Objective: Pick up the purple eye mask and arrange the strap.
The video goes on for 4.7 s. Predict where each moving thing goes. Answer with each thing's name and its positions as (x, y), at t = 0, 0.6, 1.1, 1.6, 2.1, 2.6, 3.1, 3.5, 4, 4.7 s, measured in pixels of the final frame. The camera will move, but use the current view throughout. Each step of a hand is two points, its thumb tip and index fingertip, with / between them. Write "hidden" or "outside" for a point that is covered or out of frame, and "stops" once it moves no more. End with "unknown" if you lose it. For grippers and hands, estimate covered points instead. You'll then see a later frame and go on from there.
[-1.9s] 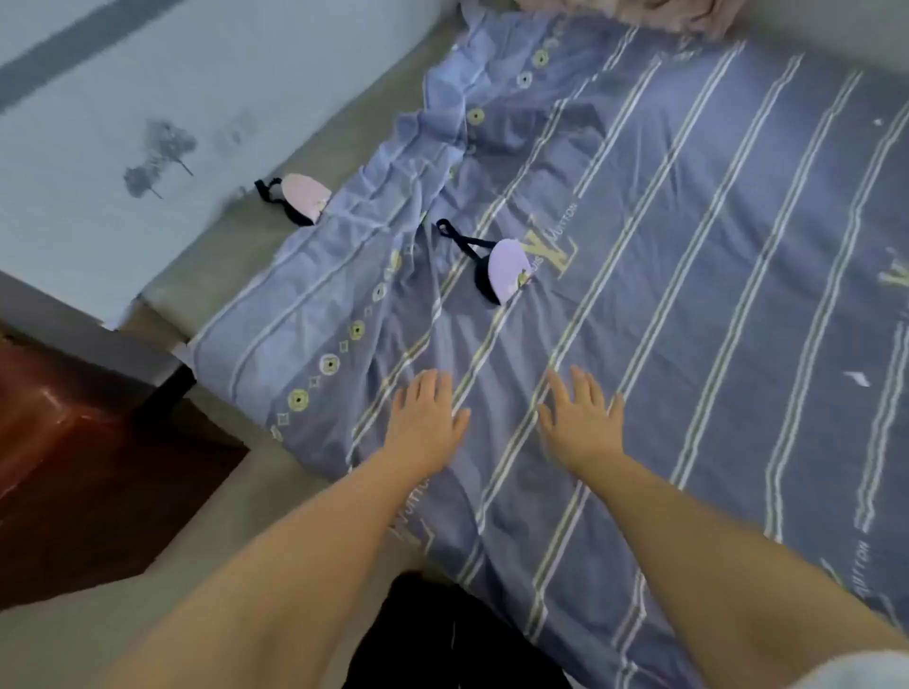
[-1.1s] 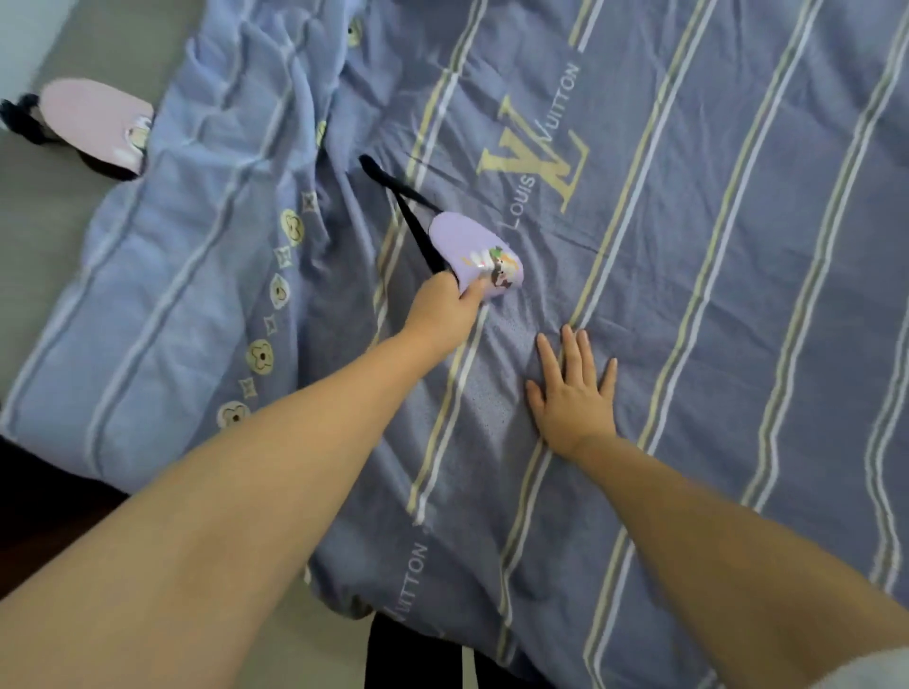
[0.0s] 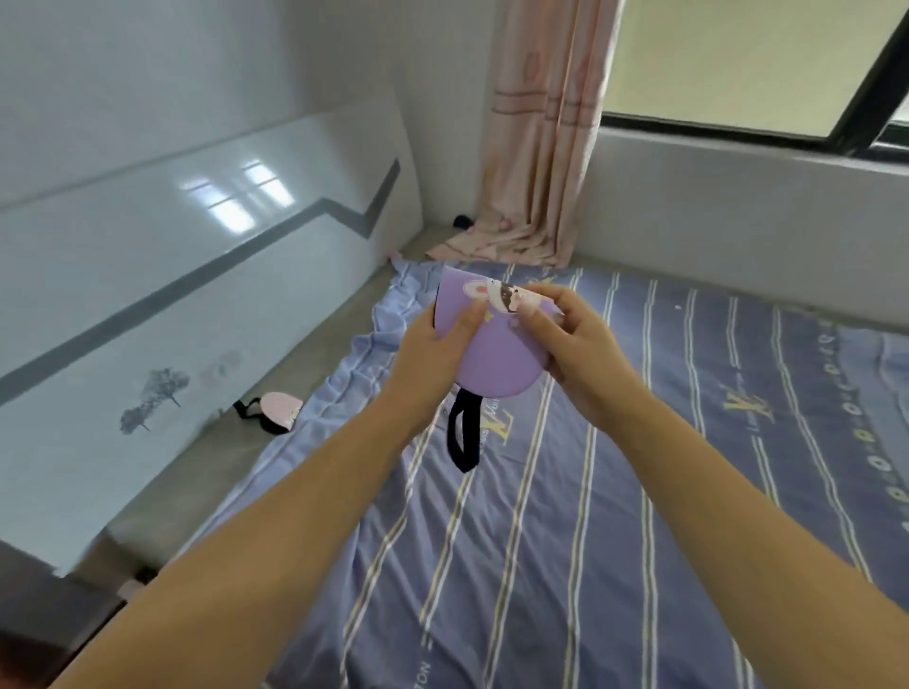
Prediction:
purple eye mask: (496, 335) (535, 301) (549, 303) (544, 311) (545, 326) (590, 466) (570, 432) (583, 411) (545, 398) (337, 503)
left hand: (479, 296)/(490, 298) (518, 360)/(548, 386) (508, 367)/(557, 423) (533, 383)/(555, 377) (516, 355)/(525, 290) (581, 430)/(596, 421) (530, 390)/(548, 383) (530, 372)/(553, 354) (513, 370)/(525, 369) (287, 499)/(322, 490)
right hand: (516, 304)/(509, 300) (550, 297)/(536, 289) (562, 297)/(555, 289) (554, 308)/(544, 298) (545, 337)/(535, 330) (506, 395)/(495, 409) (530, 329)/(521, 350) (545, 316)/(536, 337) (577, 357)/(534, 341) (341, 453)/(350, 482)

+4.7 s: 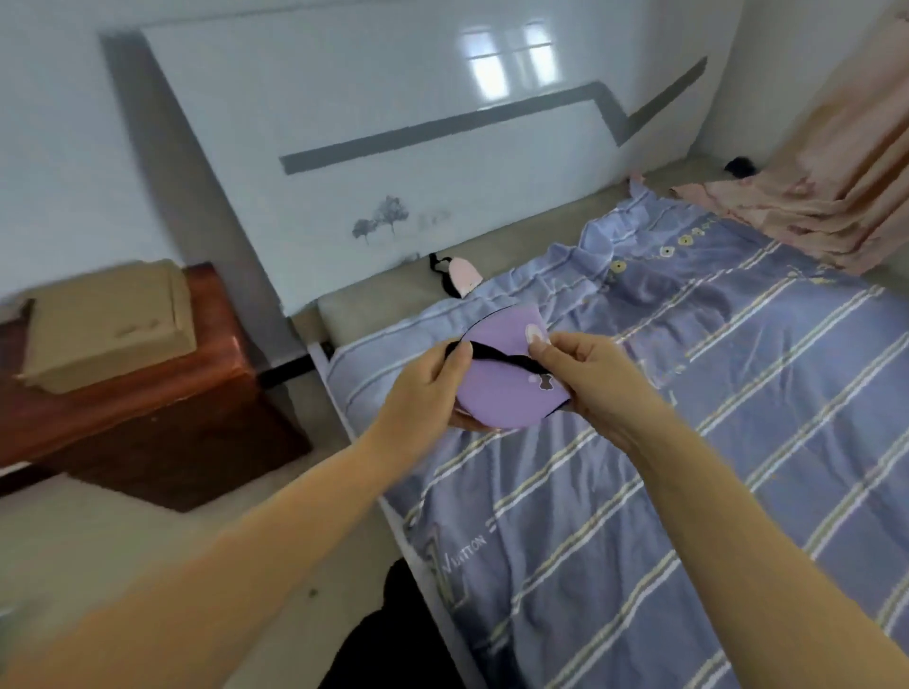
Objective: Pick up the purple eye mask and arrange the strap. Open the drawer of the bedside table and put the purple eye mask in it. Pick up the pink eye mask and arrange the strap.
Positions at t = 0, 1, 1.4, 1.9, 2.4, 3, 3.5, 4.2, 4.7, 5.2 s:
purple eye mask: (506, 369) (16, 411) (200, 419) (197, 407) (205, 446) (112, 472) (125, 462) (48, 444) hidden hidden
wooden bedside table drawer: (159, 428) (159, 428) (159, 428) (150, 433) (162, 452) (170, 452) (170, 452) (170, 452) hidden hidden
left hand: (467, 341)/(496, 351) (23, 426)/(43, 436) (74, 474)/(46, 473) (54, 478)/(43, 463) (62, 536)/(45, 521) (102, 484)/(105, 469) (108, 453)/(114, 450) (104, 442)/(104, 424) (348, 291)/(351, 271) (448, 294)/(438, 296)
right hand: (528, 329)/(516, 361) (73, 402)/(69, 409) (229, 411)/(235, 420) (229, 396)/(233, 391) (240, 443)/(241, 439) (144, 468)/(140, 474) (148, 447)/(155, 448) (156, 404)/(173, 385) (411, 296)/(430, 280) (490, 323)/(501, 314)

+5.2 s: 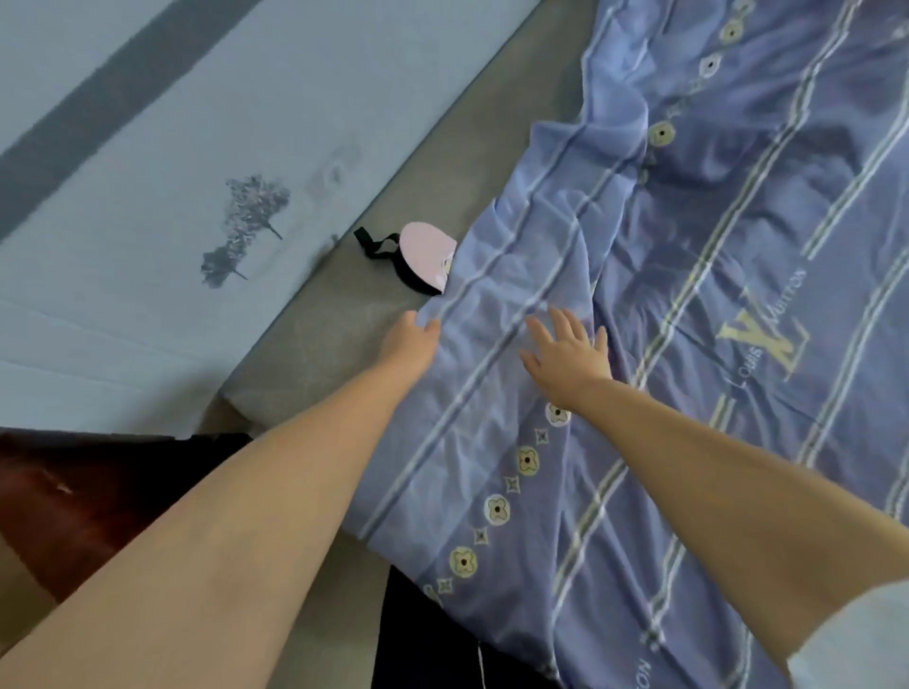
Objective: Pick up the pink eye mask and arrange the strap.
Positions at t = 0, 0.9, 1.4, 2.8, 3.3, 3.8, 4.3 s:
pink eye mask: (425, 257) (468, 259) (690, 263) hidden hidden hidden hidden
left hand: (432, 322)/(411, 320) (459, 262)/(465, 259) (688, 218)/(633, 36) unknown
right hand: (525, 347)/(528, 314) (518, 361)/(527, 329) (775, 195)/(744, 272) unknown

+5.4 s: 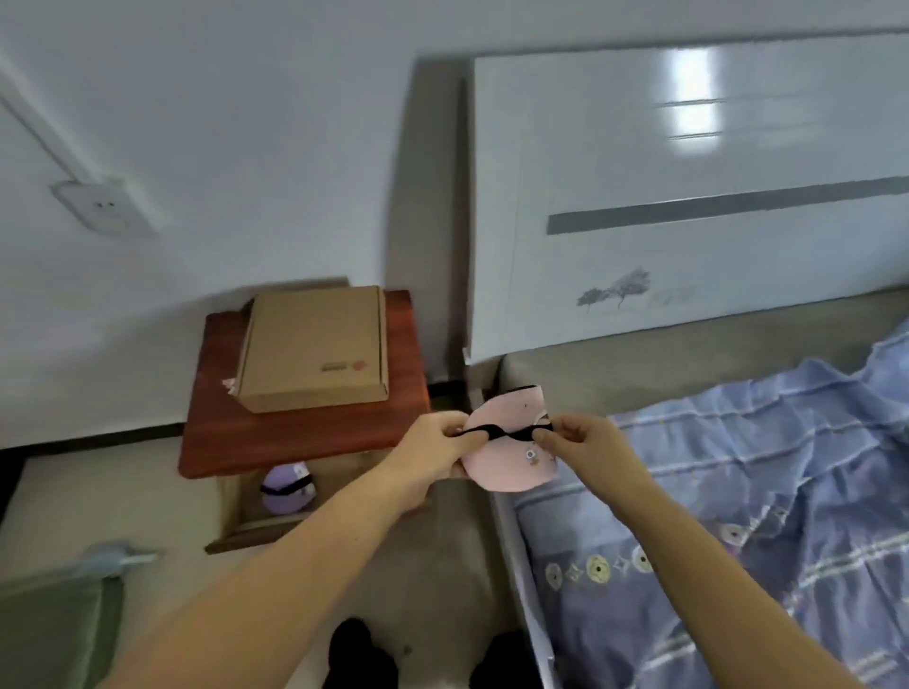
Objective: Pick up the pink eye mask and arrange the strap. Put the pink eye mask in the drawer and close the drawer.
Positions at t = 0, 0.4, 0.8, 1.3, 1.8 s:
pink eye mask: (508, 440) (341, 500) (351, 482) (335, 481) hidden
wooden bedside table drawer: (315, 501) (315, 501) (315, 501) (318, 501) (303, 469)
left hand: (485, 438)/(492, 439) (320, 501)/(329, 501) (326, 483)/(332, 486) (263, 559)/(266, 550) (248, 484)/(253, 468)
right hand: (535, 433)/(536, 448) (367, 501)/(358, 500) (369, 479)/(368, 483) (367, 522)/(364, 524) (363, 478)/(368, 455)

